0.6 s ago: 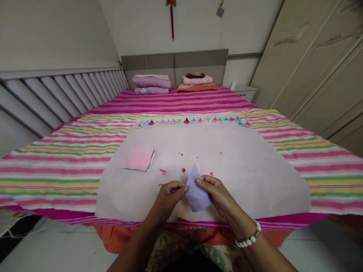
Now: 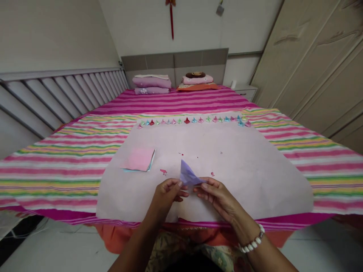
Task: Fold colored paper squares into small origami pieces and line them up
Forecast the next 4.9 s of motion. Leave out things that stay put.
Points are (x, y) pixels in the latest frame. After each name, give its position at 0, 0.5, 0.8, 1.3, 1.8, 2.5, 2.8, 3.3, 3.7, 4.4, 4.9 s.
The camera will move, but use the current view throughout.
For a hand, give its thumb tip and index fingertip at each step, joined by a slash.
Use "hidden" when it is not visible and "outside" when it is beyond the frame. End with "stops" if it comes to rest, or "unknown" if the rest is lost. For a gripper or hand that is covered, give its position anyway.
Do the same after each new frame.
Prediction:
purple origami paper: (189, 176) (192, 180) (193, 183) (189, 193) (192, 182) (200, 194) (200, 194) (201, 196) (200, 194) (193, 187) (193, 182)
left hand: (184, 181)/(183, 185) (187, 186)/(183, 186) (190, 189)/(185, 182) (190, 176)/(188, 184) (192, 183)/(193, 185) (194, 187)/(193, 192) (194, 188)/(193, 193) (192, 187)/(192, 195) (191, 186)/(191, 192) (189, 181)/(198, 183) (196, 186)/(196, 187)
right hand: (200, 185)/(198, 182) (196, 188)/(198, 171) (194, 182)/(197, 187) (190, 191)/(195, 197) (195, 183)/(195, 188) (199, 181)/(198, 186) (199, 182)/(198, 187) (200, 183)/(199, 187) (197, 186)/(198, 181) (198, 189)/(192, 180) (197, 185)/(192, 177)

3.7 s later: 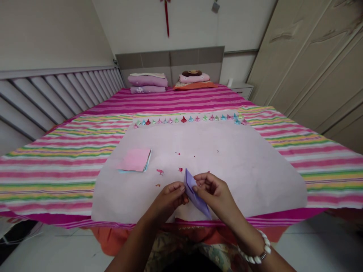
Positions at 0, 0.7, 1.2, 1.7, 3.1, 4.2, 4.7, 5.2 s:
purple origami paper: (196, 193) (190, 187) (190, 182) (190, 186) (190, 179) (189, 180) (192, 175) (192, 177)
left hand: (187, 186)/(188, 192) (185, 181)/(194, 182) (192, 185)/(192, 187) (188, 185)/(189, 183) (188, 180)/(189, 180) (187, 171)/(183, 186) (190, 186)/(185, 164) (191, 184)/(193, 178)
right hand: (193, 186)/(194, 181) (194, 189)/(188, 180) (194, 185)/(189, 177) (196, 185)/(191, 173) (193, 184)/(192, 178) (189, 191)/(193, 196) (191, 187)/(198, 194) (191, 188)/(198, 195)

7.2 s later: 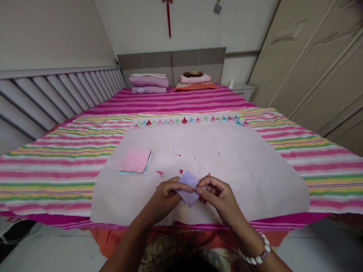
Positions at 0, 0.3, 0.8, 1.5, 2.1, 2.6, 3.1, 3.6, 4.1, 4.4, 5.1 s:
purple origami paper: (189, 188) (191, 187) (191, 188) (193, 188) (193, 181) (193, 186) (191, 183) (190, 183) (193, 192) (189, 192) (188, 187)
left hand: (187, 193)/(194, 193) (190, 199)/(187, 168) (193, 188)/(181, 167) (182, 178)/(173, 165) (189, 182)/(192, 181) (189, 192)/(194, 190) (187, 183)/(190, 179) (189, 183)/(190, 190) (183, 183)/(189, 186) (191, 188)/(187, 185) (196, 193)/(193, 198)
right hand: (197, 189)/(198, 188) (197, 186)/(200, 173) (193, 189)/(196, 192) (191, 188)/(192, 190) (197, 194)/(191, 180) (196, 188)/(196, 185) (196, 185)/(197, 185) (195, 185)/(195, 186) (201, 190)/(199, 186) (199, 190)/(197, 191) (193, 184)/(196, 192)

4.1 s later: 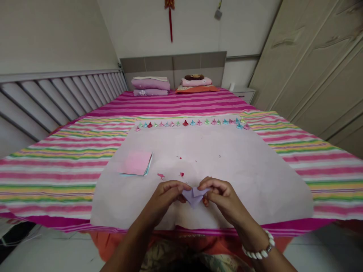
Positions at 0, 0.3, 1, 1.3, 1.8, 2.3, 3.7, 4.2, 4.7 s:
purple origami paper: (194, 196) (191, 196) (189, 191) (194, 185) (195, 191) (196, 193) (195, 192) (195, 189) (194, 184)
left hand: (184, 187)/(191, 190) (192, 192)/(188, 189) (197, 197)/(194, 202) (191, 189)/(192, 197) (189, 189)/(191, 198) (190, 190)/(191, 199) (192, 191)/(195, 182) (195, 194)/(194, 184) (196, 192)/(193, 186)
right hand: (203, 194)/(200, 190) (200, 194)/(199, 195) (195, 188)/(198, 196) (199, 182)/(201, 188) (198, 183)/(199, 192) (199, 181)/(201, 192) (198, 188)/(195, 186) (201, 184)/(197, 181) (192, 191)/(196, 196)

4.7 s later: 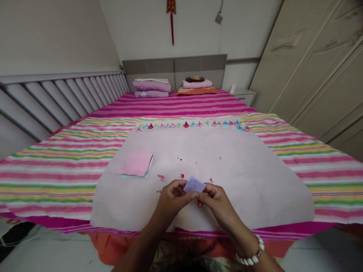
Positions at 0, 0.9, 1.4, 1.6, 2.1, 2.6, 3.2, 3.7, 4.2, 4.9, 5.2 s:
purple origami paper: (195, 186) (194, 185) (193, 188) (193, 189) (194, 190) (193, 188) (195, 189) (193, 184) (197, 196) (192, 186) (192, 191)
left hand: (197, 193)/(194, 188) (192, 187)/(187, 173) (191, 189)/(190, 186) (191, 190)/(190, 187) (187, 190)/(192, 190) (195, 193)/(187, 185) (188, 184)/(191, 193) (195, 187)/(194, 196) (194, 202)/(191, 209) (189, 186)/(192, 183) (191, 188)/(194, 186)
right hand: (192, 193)/(196, 198) (192, 191)/(196, 203) (196, 190)/(196, 177) (196, 191)/(196, 184) (201, 193)/(200, 191) (195, 192)/(196, 187) (195, 188)/(201, 197) (198, 186)/(200, 194) (198, 195)/(195, 191) (195, 186)/(196, 189) (194, 189)/(193, 187)

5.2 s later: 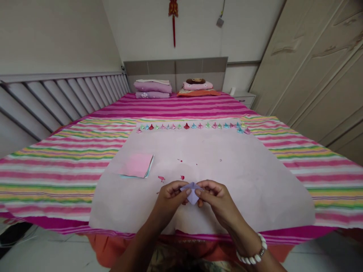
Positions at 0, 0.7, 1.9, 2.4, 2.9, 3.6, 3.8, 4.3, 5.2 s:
left hand: (192, 190)/(194, 188) (192, 194)/(191, 186) (190, 192)/(193, 194) (192, 193)/(192, 192) (190, 193)/(190, 190) (191, 195)/(192, 187) (191, 194)/(195, 188) (193, 193)/(193, 188) (190, 184)/(187, 194)
right hand: (195, 191)/(194, 189) (196, 192)/(195, 186) (197, 188)/(196, 193) (196, 189)/(196, 196) (196, 190)/(194, 193) (195, 193)/(190, 191) (196, 192)/(194, 189) (197, 190)/(193, 186) (186, 196)/(189, 206)

